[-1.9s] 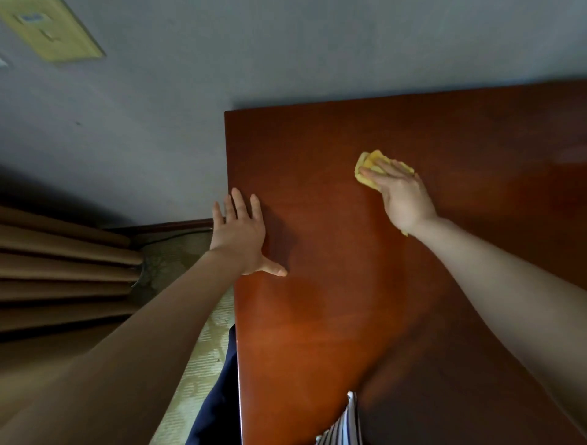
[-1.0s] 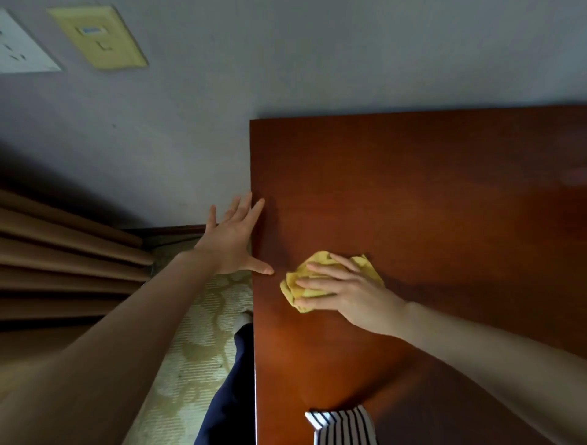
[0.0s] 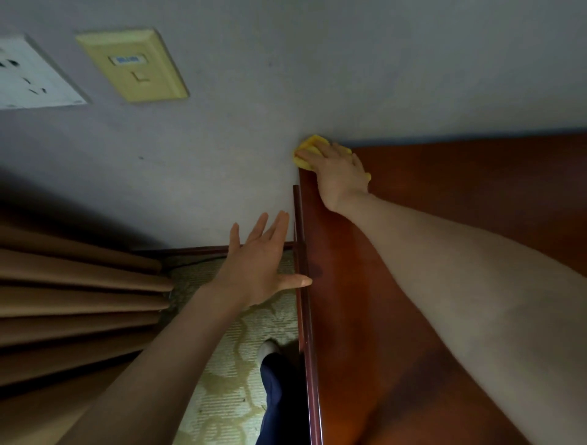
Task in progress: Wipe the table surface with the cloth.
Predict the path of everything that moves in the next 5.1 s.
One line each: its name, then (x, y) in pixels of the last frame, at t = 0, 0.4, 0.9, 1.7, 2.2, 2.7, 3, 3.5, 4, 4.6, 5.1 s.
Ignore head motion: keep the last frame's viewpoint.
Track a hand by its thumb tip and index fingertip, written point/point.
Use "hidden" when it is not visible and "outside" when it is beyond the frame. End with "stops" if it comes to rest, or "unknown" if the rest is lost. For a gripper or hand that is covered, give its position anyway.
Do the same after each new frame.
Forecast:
yellow cleaning cloth: (318, 154) (357, 225) (377, 434) outside (564, 418) outside outside outside outside (426, 378) (477, 225)
left hand: (312, 278)/(286, 205) (325, 332)/(299, 246) outside/(325, 367) outside/(405, 400) outside/(403, 398) outside/(398, 395) outside/(400, 394) outside/(405, 401) outside/(383, 406) (372, 323)/(353, 268) (358, 294)/(341, 256)
right hand: (325, 168)/(299, 146) (370, 245)/(331, 218) outside outside (534, 433)/(514, 387) outside outside outside outside (414, 394)/(399, 362) (470, 234)/(456, 212)

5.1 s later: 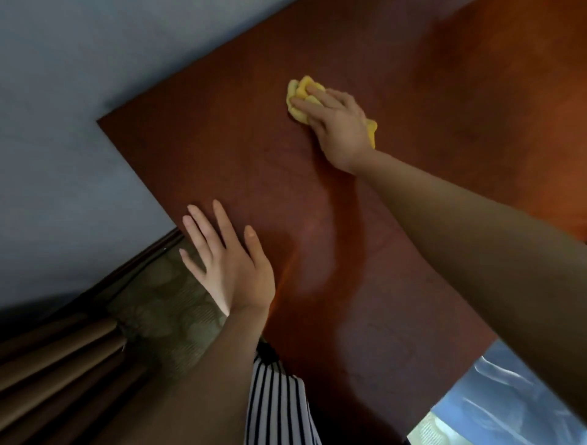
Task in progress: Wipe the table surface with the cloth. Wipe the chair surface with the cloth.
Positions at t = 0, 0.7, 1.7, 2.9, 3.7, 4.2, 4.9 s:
yellow cleaning cloth: (314, 103) (298, 257) hidden hidden hidden outside outside
left hand: (243, 230)/(210, 206) (249, 252)/(220, 219) unknown
right hand: (311, 115)/(292, 99) (288, 272)/(260, 262) unknown

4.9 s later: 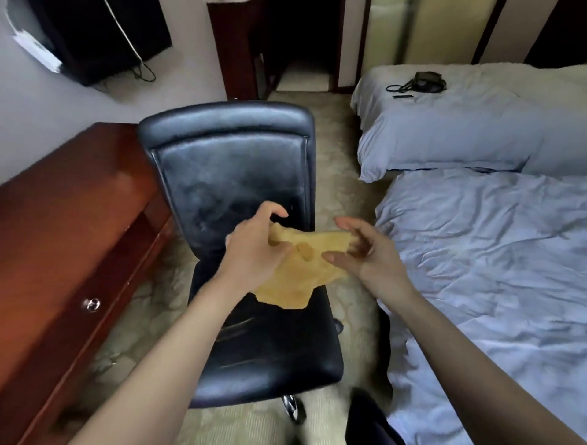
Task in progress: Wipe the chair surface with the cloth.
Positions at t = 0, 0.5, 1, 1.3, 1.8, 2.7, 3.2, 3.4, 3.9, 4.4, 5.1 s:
yellow cleaning cloth: (301, 264) (298, 247) (261, 344) (269, 358) (270, 298) (256, 309) (273, 314) (279, 315) (313, 286) (296, 315) (316, 294)
black leather swivel chair: (252, 243) (252, 243) (252, 243) (252, 243) (252, 243) (261, 256) (251, 264) (245, 274) (228, 290) (226, 293) (226, 295)
left hand: (287, 241)/(290, 211) (286, 230)/(280, 236) (236, 323)/(234, 328) (259, 341)/(262, 332) (250, 338)/(246, 328) (206, 362)/(187, 364) (228, 378)/(210, 380) (244, 386)/(225, 391) (261, 366)/(247, 366) (274, 362)/(256, 362) (274, 365)/(257, 361)
right hand: (325, 258)/(331, 224) (312, 211)/(303, 215) (261, 323)/(268, 336) (255, 331)/(243, 354) (258, 290)/(260, 289) (250, 304)/(245, 299) (273, 306)/(265, 304) (280, 312)/(271, 307) (310, 286)/(309, 277) (287, 324)/(283, 316) (312, 299)/(308, 292)

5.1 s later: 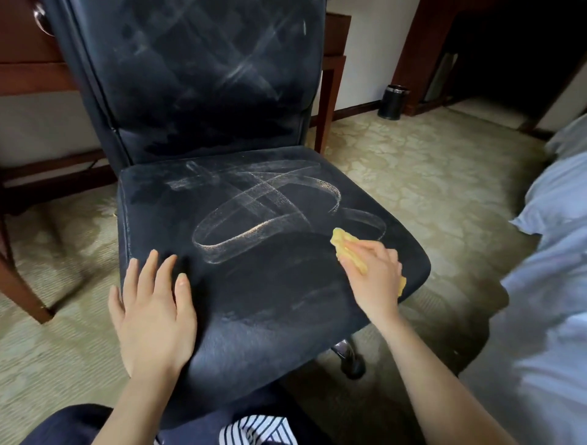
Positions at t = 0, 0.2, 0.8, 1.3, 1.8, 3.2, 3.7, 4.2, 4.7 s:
yellow cleaning cloth: (355, 253) (387, 223) (262, 282) (377, 264) (420, 245) (294, 242) (174, 261) (194, 301) (146, 229)
left hand: (178, 278)/(168, 258) (180, 279)/(170, 261) (171, 274)/(164, 259) (170, 271)/(163, 259) (163, 272)/(156, 260) (123, 286)/(123, 257) (101, 272)/(113, 251) (110, 310)/(97, 289) (171, 396)/(63, 321)
right hand: (342, 257)/(342, 242) (377, 219)/(380, 215) (242, 291)/(236, 270) (367, 275)/(371, 258) (414, 241)/(405, 252) (282, 242)/(279, 230) (156, 275)/(137, 258) (198, 318)/(175, 305) (123, 233)/(121, 228)

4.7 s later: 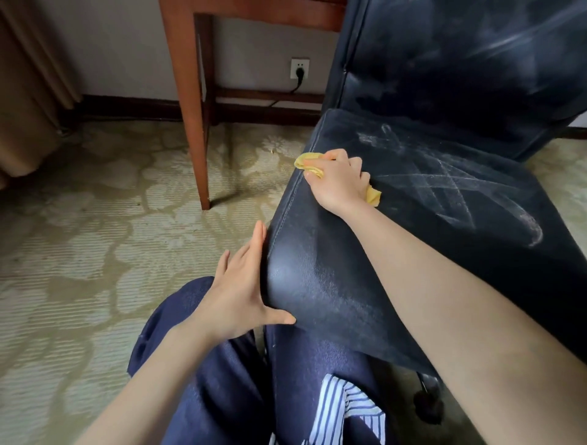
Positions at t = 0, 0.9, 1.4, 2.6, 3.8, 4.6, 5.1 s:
yellow cleaning cloth: (323, 172) (405, 349) (282, 277) (289, 248) (531, 267) (517, 315) (570, 256)
black leather swivel chair: (427, 147) (434, 158) (432, 158) (432, 149) (465, 152) (521, 177) (524, 176)
left hand: (300, 322)/(255, 216) (238, 278)/(282, 224) (236, 261)/(281, 227) (240, 241)/(269, 207) (390, 238)/(390, 206) (454, 258)/(453, 224) (462, 271)/(447, 233)
right hand: (306, 167)/(304, 162) (406, 355)/(372, 357) (275, 318)/(278, 329) (286, 261)/(271, 251) (522, 277)/(514, 259) (522, 328)/(507, 309) (566, 266)/(560, 250)

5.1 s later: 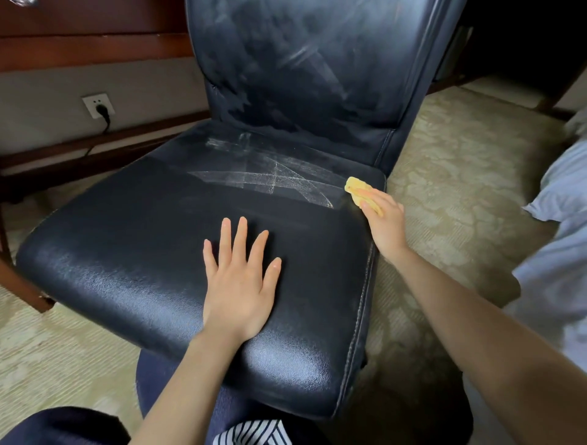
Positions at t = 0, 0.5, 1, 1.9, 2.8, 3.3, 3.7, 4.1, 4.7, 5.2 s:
yellow cleaning cloth: (363, 195) (298, 314) (340, 252) (300, 235) (347, 178) (309, 189) (274, 263) (356, 225) (393, 219) (278, 306)
black leather swivel chair: (284, 156) (303, 159) (314, 164) (303, 169) (297, 168) (300, 166) (303, 169) (304, 170) (304, 171) (306, 176)
left hand: (276, 257)/(263, 225) (241, 261)/(241, 221) (237, 230)/(227, 204) (237, 231)/(228, 206) (238, 230)/(229, 206) (239, 229)/(231, 209) (237, 229)/(232, 209) (237, 230)/(230, 210) (237, 230)/(224, 209) (237, 231)/(226, 212)
right hand: (364, 203)/(357, 193) (296, 326)/(284, 310) (355, 266)/(337, 250) (289, 244)/(274, 225) (343, 179)/(338, 171) (304, 195)/(295, 184) (266, 275)/(250, 257) (357, 233)/(345, 219) (389, 230)/(390, 209) (274, 324)/(265, 300)

